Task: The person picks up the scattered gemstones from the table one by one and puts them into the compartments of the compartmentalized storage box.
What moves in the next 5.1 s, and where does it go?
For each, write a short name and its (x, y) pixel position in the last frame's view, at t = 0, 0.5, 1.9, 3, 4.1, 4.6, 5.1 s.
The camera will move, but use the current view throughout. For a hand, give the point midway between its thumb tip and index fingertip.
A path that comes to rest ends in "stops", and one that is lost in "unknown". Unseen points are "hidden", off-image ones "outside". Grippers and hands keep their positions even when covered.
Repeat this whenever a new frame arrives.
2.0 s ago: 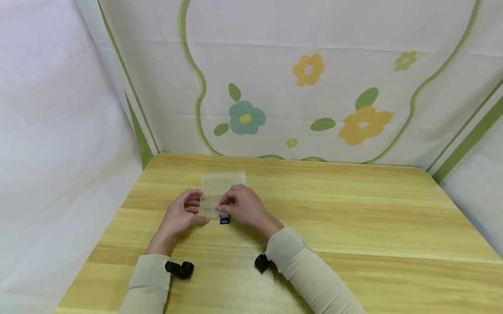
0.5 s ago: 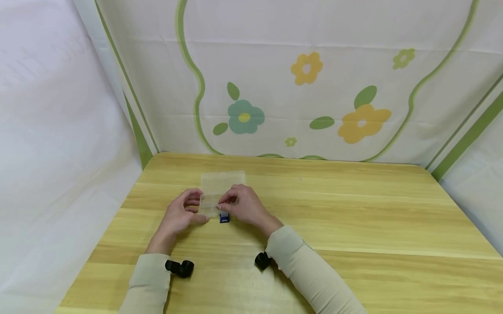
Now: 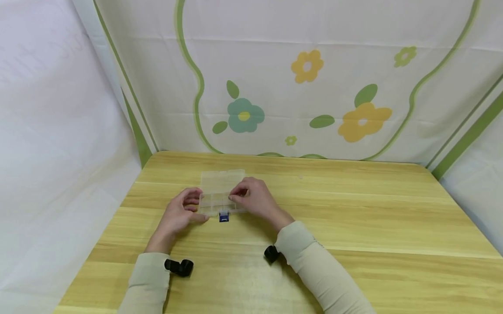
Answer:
small clear gemstone: (300, 178) (300, 178) (300, 178) (297, 178) (299, 179) (298, 179) (290, 175)
right hand: (228, 199) (249, 195) (300, 175) (299, 176) (302, 179) (301, 181) (293, 176)

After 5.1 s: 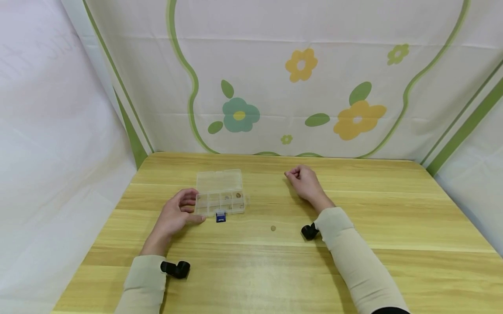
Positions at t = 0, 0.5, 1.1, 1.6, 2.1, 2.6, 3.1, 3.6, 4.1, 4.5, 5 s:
small clear gemstone: (285, 174) (274, 175) (253, 179) (244, 180) (237, 182) (223, 189) (213, 195) hidden hidden hidden hidden
right hand: (289, 175) (277, 176) (255, 179) (247, 181) (238, 182) (225, 190) (214, 196) (216, 195) (237, 197) (257, 205) (270, 213)

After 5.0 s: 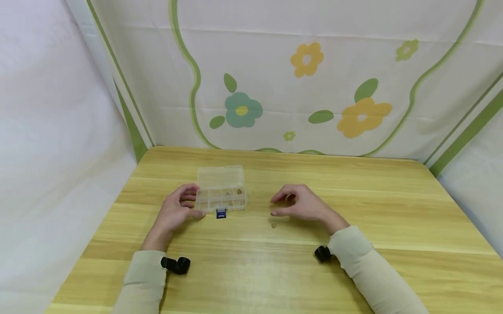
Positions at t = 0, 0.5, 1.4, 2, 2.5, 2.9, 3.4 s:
round amber gemstone: (273, 226) (273, 226) (272, 224) (265, 217) (247, 202) (227, 198) (210, 200)
right hand: (272, 210) (275, 221) (272, 227) (266, 218) (246, 203) (227, 199) (210, 200)

